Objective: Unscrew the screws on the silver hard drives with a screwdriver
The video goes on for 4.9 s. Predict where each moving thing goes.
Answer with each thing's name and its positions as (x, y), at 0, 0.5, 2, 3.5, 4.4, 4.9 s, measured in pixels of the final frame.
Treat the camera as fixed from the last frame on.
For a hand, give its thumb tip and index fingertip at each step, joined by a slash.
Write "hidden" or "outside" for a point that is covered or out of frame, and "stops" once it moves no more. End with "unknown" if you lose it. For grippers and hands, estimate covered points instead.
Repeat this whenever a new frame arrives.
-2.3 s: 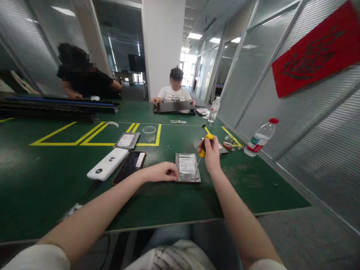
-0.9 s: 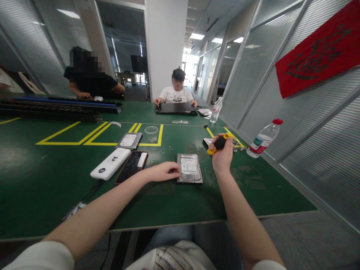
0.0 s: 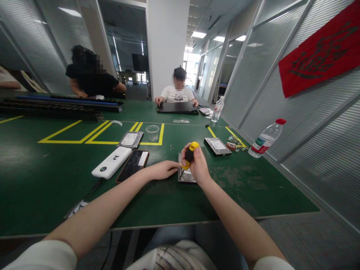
left hand: (178, 171)/(183, 174) (179, 189)/(183, 175) (185, 182)/(186, 174) stops
right hand: (196, 147)/(186, 149) (185, 155)/(187, 151) (190, 150)/(192, 147) (189, 152)/(190, 149) (199, 145)/(184, 149) (200, 145)/(187, 144)

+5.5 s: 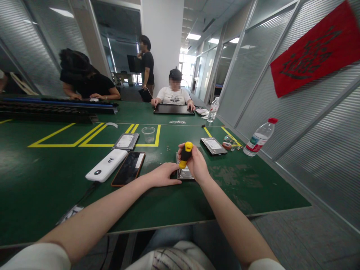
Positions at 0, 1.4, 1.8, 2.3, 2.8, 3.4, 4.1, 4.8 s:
right hand: (194, 145)/(182, 147) (187, 150)/(186, 148) (189, 149)/(185, 148) (186, 152)/(188, 149) (187, 151)/(188, 148) (189, 149)/(188, 148) (196, 145)/(183, 148) (186, 152)/(185, 150)

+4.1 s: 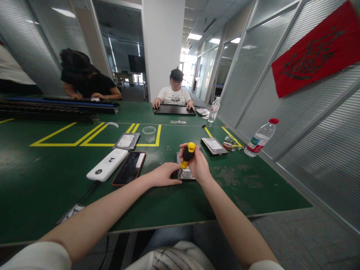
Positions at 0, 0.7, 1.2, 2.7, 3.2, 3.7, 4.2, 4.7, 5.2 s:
right hand: (197, 145)/(184, 148) (186, 152)/(186, 150) (190, 146)/(182, 142) (194, 143)/(183, 139) (189, 147)/(183, 145) stops

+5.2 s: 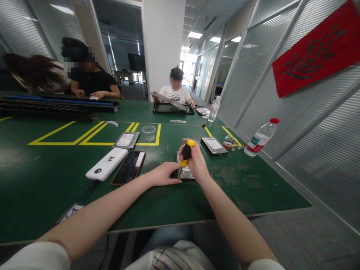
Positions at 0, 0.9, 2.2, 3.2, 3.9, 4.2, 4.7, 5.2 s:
yellow and black screwdriver: (186, 154) (185, 157) (196, 153) (189, 156) (185, 156) stops
right hand: (191, 147)/(185, 144) (182, 152)/(187, 148) (198, 143)/(200, 145) (192, 147)/(192, 148) (187, 149)/(186, 147) (196, 143)/(186, 141) (196, 143)/(184, 142) (191, 145)/(180, 142)

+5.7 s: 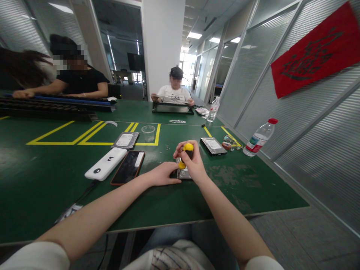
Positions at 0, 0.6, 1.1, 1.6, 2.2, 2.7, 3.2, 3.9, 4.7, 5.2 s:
right hand: (182, 152)/(185, 147) (181, 152)/(186, 147) (184, 150)/(181, 146) (185, 152)/(181, 147) (176, 156)/(178, 153) (182, 152)/(180, 146) (190, 146)/(181, 142) (187, 149)/(187, 146) (191, 147)/(188, 143) (193, 147)/(188, 146)

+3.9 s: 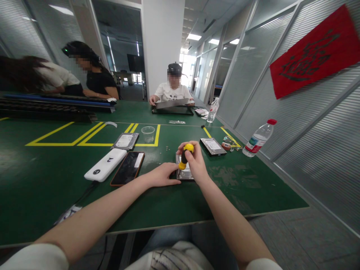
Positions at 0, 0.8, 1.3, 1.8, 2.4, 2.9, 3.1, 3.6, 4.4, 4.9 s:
yellow and black screwdriver: (184, 157) (188, 158) (188, 158) (188, 157) (199, 151) (202, 150) (202, 150) (220, 149) (229, 154) (231, 154)
left hand: (181, 183)/(183, 173) (181, 183)/(183, 173) (181, 183)/(183, 173) (181, 183)/(183, 173) (177, 179)/(184, 163) (158, 158)/(160, 161) (161, 161)/(160, 163) (169, 163)/(169, 165) (193, 179)/(193, 182) (199, 176)/(198, 181)
right hand: (187, 150)/(187, 147) (191, 148)/(187, 144) (193, 148)/(187, 147) (191, 148)/(188, 149) (211, 142)/(203, 142) (215, 142)/(206, 142) (214, 142)/(205, 142) (236, 142)/(224, 141) (248, 149)/(236, 147) (250, 149)/(238, 148)

